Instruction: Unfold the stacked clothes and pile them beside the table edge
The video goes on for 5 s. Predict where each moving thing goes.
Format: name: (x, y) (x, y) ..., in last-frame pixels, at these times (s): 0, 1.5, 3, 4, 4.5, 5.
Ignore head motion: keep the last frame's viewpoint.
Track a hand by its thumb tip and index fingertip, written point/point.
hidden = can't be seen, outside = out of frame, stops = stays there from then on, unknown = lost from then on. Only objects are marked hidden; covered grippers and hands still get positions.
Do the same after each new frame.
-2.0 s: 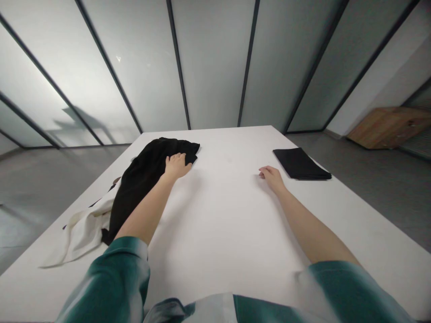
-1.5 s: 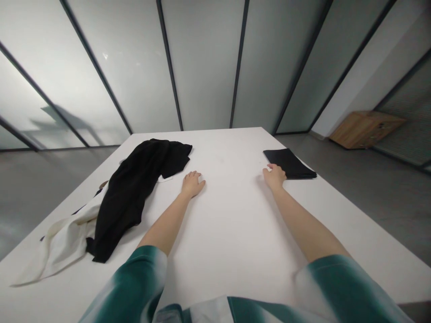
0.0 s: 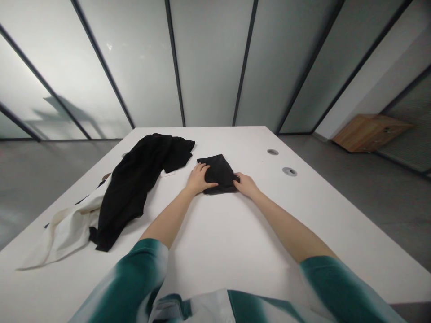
black Nike T-shirt: (218, 174) (224, 180) (226, 177) (224, 179) (180, 175) (146, 172)
left hand: (215, 183)/(210, 167) (194, 167)/(193, 163) (194, 168)/(193, 163) (223, 163)/(217, 155) unknown

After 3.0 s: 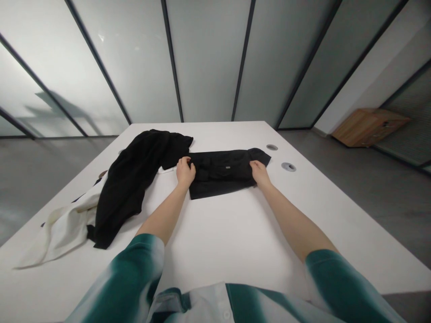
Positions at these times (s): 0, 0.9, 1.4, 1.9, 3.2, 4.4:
black Nike T-shirt: (224, 173) (222, 175) (180, 172) (143, 169) (123, 167) (123, 174)
left hand: (192, 164)/(191, 159) (221, 158)/(215, 151) unknown
right hand: (249, 160)/(248, 166) (220, 148)/(214, 150) (255, 162)/(254, 167) (250, 167)/(249, 171) (248, 171)/(246, 175) (240, 174)/(241, 166)

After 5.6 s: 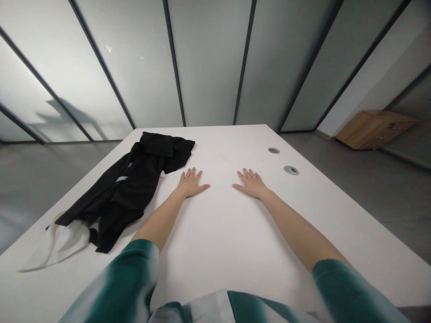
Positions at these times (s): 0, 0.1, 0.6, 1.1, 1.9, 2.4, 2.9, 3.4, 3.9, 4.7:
black Nike T-shirt: (127, 178) (127, 178) (127, 178) (127, 178) (127, 178) (127, 178) (127, 178) (127, 178) (125, 176) (201, 183)

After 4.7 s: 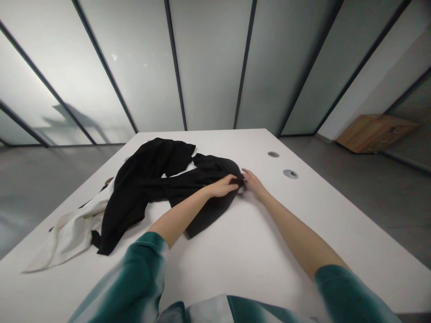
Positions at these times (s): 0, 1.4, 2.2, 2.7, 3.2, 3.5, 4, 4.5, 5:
black Nike T-shirt: (201, 186) (229, 206) (227, 200) (221, 193) (225, 196) (230, 204) (229, 208) (231, 217) (226, 217)
left hand: (234, 184)/(237, 181) (209, 184)/(206, 186) (218, 180)/(213, 174) (194, 166)/(188, 163) (204, 186)/(200, 172) (202, 183)/(195, 178) (213, 183)/(206, 170) (207, 170)/(201, 165) (203, 168)/(197, 163)
right hand: (243, 174)/(239, 169) (236, 140)/(235, 137) (260, 160)/(257, 162) (273, 156)/(272, 153) (246, 190)/(248, 176) (252, 190)/(254, 183) (236, 180)/(240, 170) (240, 168)/(244, 163) (236, 168)/(240, 163)

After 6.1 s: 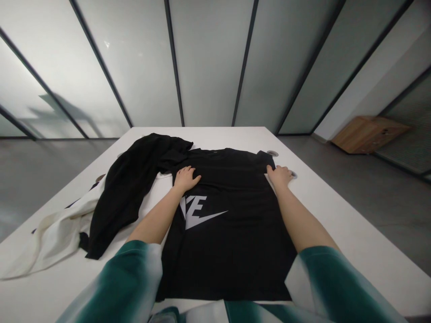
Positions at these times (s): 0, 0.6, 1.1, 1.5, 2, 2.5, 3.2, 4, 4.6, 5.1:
left hand: (200, 175)/(195, 169) (200, 176)/(195, 169) (200, 176)/(195, 170) (200, 176)/(195, 169) (200, 176)/(195, 170) (200, 176)/(195, 169) (199, 176)/(195, 170) (203, 176)/(199, 168) (171, 162)/(166, 152) (158, 154)/(160, 146)
right hand: (270, 167)/(276, 169) (263, 162)/(267, 160) (268, 157)/(266, 153) (242, 164)/(237, 161) (231, 169)/(229, 163) (238, 167)/(242, 161) (239, 164)/(242, 156) (239, 177)/(243, 170) stops

